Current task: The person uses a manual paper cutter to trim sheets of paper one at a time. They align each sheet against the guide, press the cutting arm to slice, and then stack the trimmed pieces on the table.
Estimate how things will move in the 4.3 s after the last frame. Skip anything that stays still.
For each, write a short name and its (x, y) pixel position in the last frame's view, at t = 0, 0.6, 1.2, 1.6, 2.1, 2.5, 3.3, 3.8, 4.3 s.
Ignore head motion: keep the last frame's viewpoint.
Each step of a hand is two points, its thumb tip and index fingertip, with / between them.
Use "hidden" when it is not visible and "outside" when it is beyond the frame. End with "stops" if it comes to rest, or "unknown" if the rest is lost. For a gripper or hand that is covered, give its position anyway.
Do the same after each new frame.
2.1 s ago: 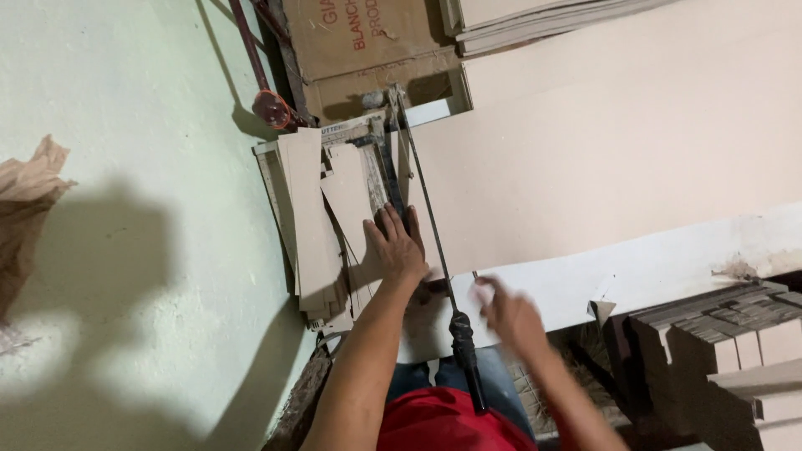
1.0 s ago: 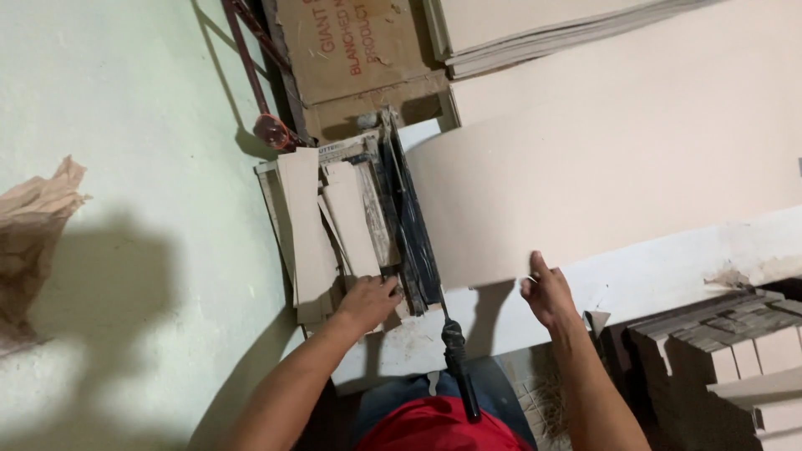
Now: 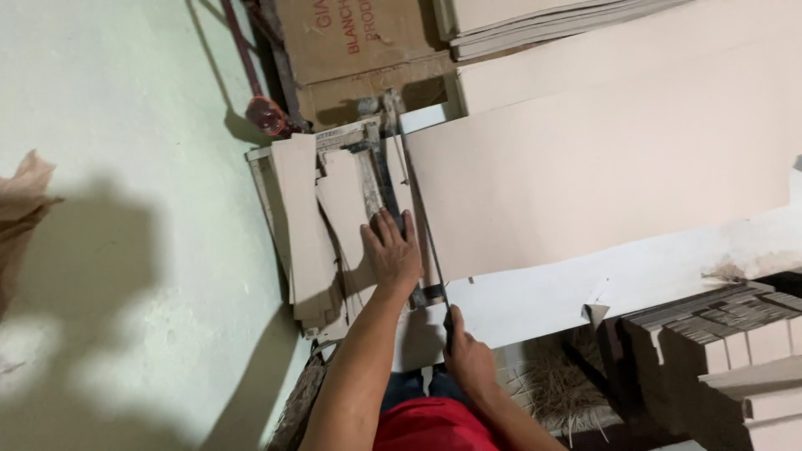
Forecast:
paper cutter blade arm with black handle: (435, 257) (445, 286) (445, 286) (445, 286) (437, 261) (440, 272) (440, 292) stops
large beige paper sheet: (601, 175) (601, 175) (588, 190) (589, 175) (589, 175) (589, 175) (588, 166) (586, 209) (568, 201)
beige paper strip: (409, 207) (406, 232) (342, 228) (342, 228) (342, 228) (342, 228) (342, 228) hidden hidden
beige paper strip: hidden hidden hidden hidden (408, 206) (408, 206) (354, 237) (349, 241) (349, 241)
left hand: (419, 274)/(408, 213) (427, 290)/(423, 297) (413, 266)/(411, 226) (422, 270)/(402, 215) (424, 271)/(409, 211) (424, 270)/(422, 220) (369, 286)/(375, 275) (371, 252)/(363, 226) (413, 259)/(405, 222)
right hand: (448, 351)/(455, 308) (499, 295)/(500, 293) (510, 268)/(506, 275) (470, 298)/(477, 286) (449, 342)/(457, 306) (446, 350)/(463, 307) (484, 273)/(482, 274) (533, 280)/(535, 292) (517, 277)/(508, 287)

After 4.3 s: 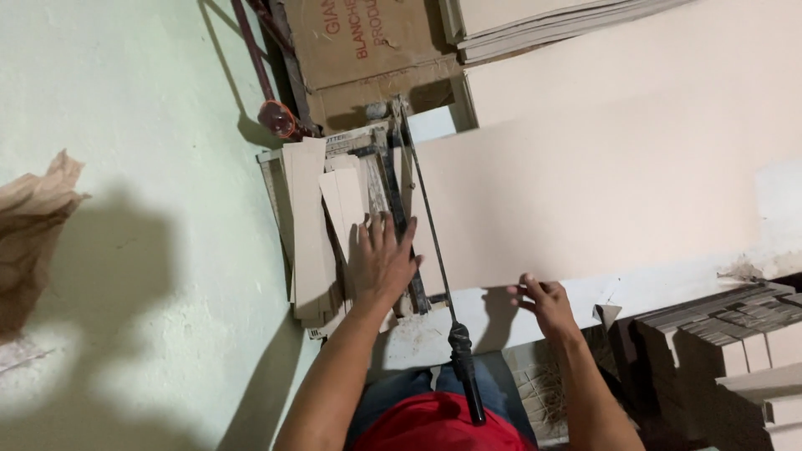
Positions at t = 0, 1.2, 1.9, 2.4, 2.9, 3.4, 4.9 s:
paper cutter blade arm with black handle: (446, 288) (446, 288) (446, 288) (444, 262) (452, 284) stops
large beige paper sheet: (576, 197) (590, 187) (568, 193) (575, 186) (575, 186) (583, 204) (570, 191)
beige paper strip: hidden (416, 224) (360, 231) hidden hidden hidden hidden
beige paper strip: hidden hidden hidden hidden (422, 218) (375, 250) (372, 242)
left hand: (422, 255)/(413, 219) (433, 287)/(441, 287) (428, 266)/(415, 221) (425, 269)/(413, 208) (427, 269)/(439, 254) (391, 295)/(400, 278) (429, 300)/(427, 300)
right hand: (525, 273)/(517, 284) (494, 308)/(491, 307) (515, 269)/(507, 282) (445, 350)/(460, 312) (464, 349)/(472, 317) (530, 272)/(534, 284) (513, 312)/(502, 306)

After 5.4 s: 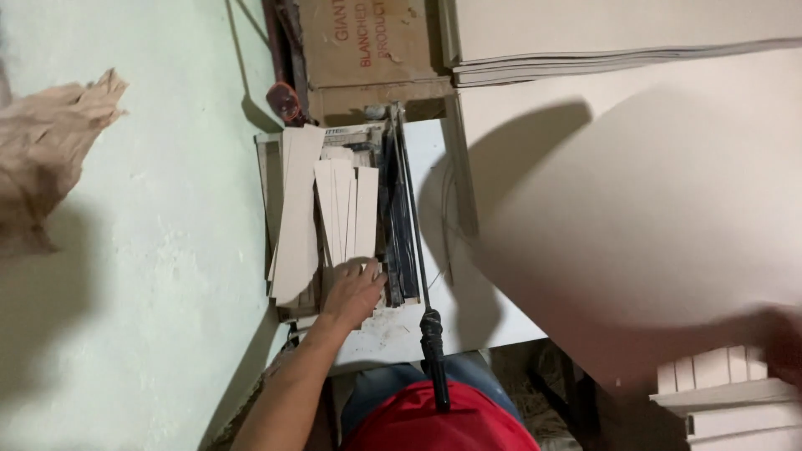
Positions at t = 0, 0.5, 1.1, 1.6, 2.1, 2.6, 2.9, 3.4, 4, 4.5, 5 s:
paper cutter blade arm with black handle: (424, 276) (424, 276) (424, 276) (424, 276) (424, 276) (420, 259) (423, 280) (423, 280) (423, 280) (419, 262) (424, 279)
large beige paper sheet: (652, 232) (611, 222) (566, 212) (519, 203) (519, 190) (519, 190) (519, 190) (530, 205) (515, 195) stops
beige paper strip: hidden hidden hidden hidden hidden (402, 206) (394, 213) (352, 231) (356, 220) stops
left hand: (378, 293)/(380, 281) (380, 319)/(381, 302) (386, 310)/(385, 293) (403, 258)/(399, 223) (400, 251)/(391, 202) (403, 256)/(400, 198) (412, 264)/(403, 274) (356, 251)/(372, 239) (400, 259)/(390, 210) (403, 263)/(397, 202) (416, 264)/(409, 263)

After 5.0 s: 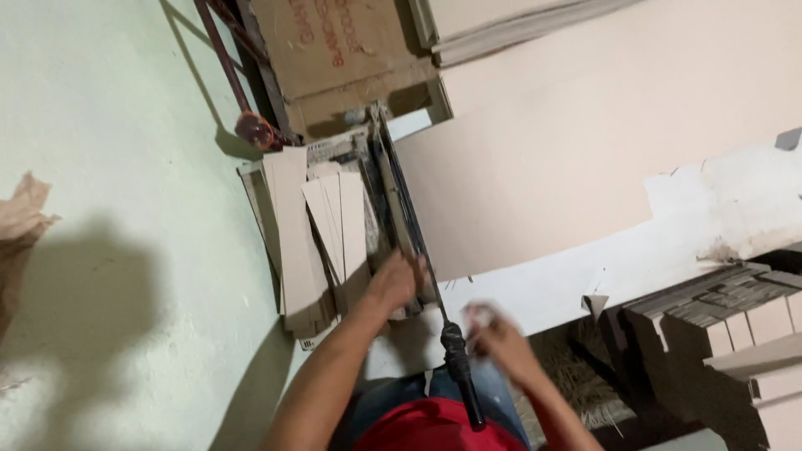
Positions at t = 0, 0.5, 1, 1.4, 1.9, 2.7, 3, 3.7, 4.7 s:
paper cutter blade arm with black handle: (436, 288) (436, 288) (436, 288) (429, 260) (439, 282) (438, 285) (427, 258) (436, 281) (438, 283)
large beige paper sheet: (526, 182) (511, 197) (504, 185) (504, 185) (512, 175) (480, 188) stops
beige paper strip: (399, 223) (350, 244) (349, 239) (349, 239) hidden hidden hidden hidden hidden
beige paper strip: hidden hidden hidden (400, 212) (356, 230) (354, 233) hidden hidden hidden
beige paper strip: hidden hidden hidden hidden hidden hidden (402, 212) (405, 210) (352, 230)
left hand: (427, 269)/(420, 267) (383, 284)/(394, 263) (412, 274)/(382, 231) (416, 272)/(398, 210) (391, 315)/(391, 301) (409, 276)/(385, 236) (412, 274)/(397, 212) (416, 265)/(420, 239) (414, 271)/(394, 215)
right hand: (470, 314)/(473, 304) (506, 274)/(510, 281) (450, 328)/(462, 285) (437, 340)/(449, 308) (523, 246)/(526, 255) (436, 339)/(457, 295) (437, 336)/(447, 306) (439, 351)/(454, 313) (468, 284)/(472, 285)

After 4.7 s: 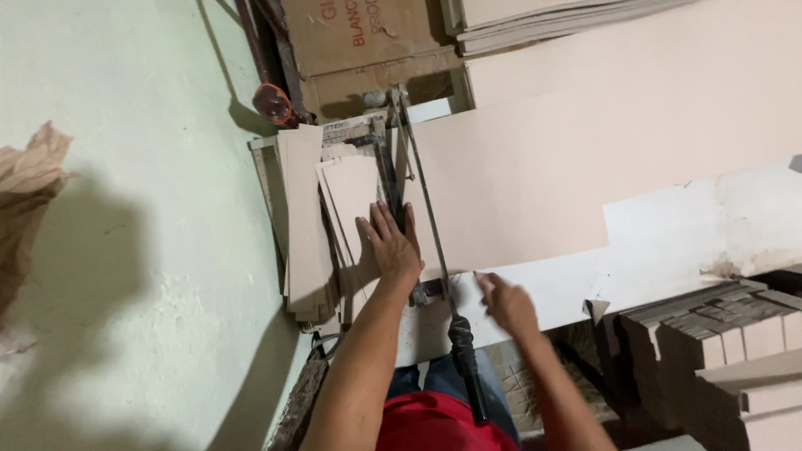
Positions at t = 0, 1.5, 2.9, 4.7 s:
left hand: (422, 266)/(407, 208) (403, 271)/(409, 244) (388, 296)/(392, 291) (417, 298)/(410, 301)
right hand: (478, 284)/(480, 285) (502, 271)/(502, 279) (523, 256)/(527, 262) (512, 264)/(517, 268)

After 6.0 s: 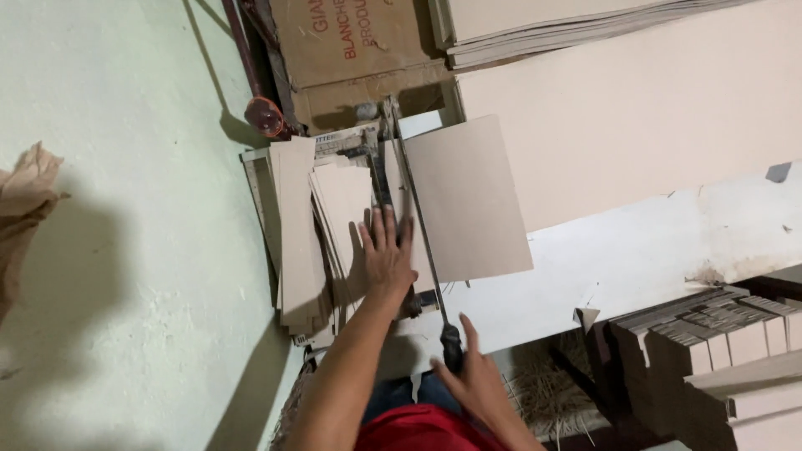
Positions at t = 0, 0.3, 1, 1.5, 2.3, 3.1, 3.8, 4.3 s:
paper cutter blade arm with black handle: (434, 269) (440, 288) (440, 288) (426, 258) (440, 292) (440, 292) (432, 268) (439, 294)
large beige paper sheet: (469, 200) (469, 200) (446, 210) (455, 203) (464, 212) (436, 212) stops
beige paper strip: (406, 210) (395, 220) (332, 242) (332, 242) hidden hidden hidden hidden
beige paper strip: hidden hidden hidden (402, 211) (352, 243) (354, 231) hidden hidden
left hand: (418, 281)/(412, 220) (411, 292)/(411, 304) (415, 272)/(400, 224) (395, 263)/(401, 215) (381, 294)/(391, 282) (418, 264)/(405, 217) (410, 278)/(401, 214) (425, 283)/(416, 295)
right hand: (440, 357)/(464, 313) (493, 298)/(493, 300) (474, 277)/(471, 287) (439, 348)/(448, 312) (504, 282)/(503, 287) (477, 278)/(473, 278) (437, 359)/(452, 322) (473, 301)/(473, 298)

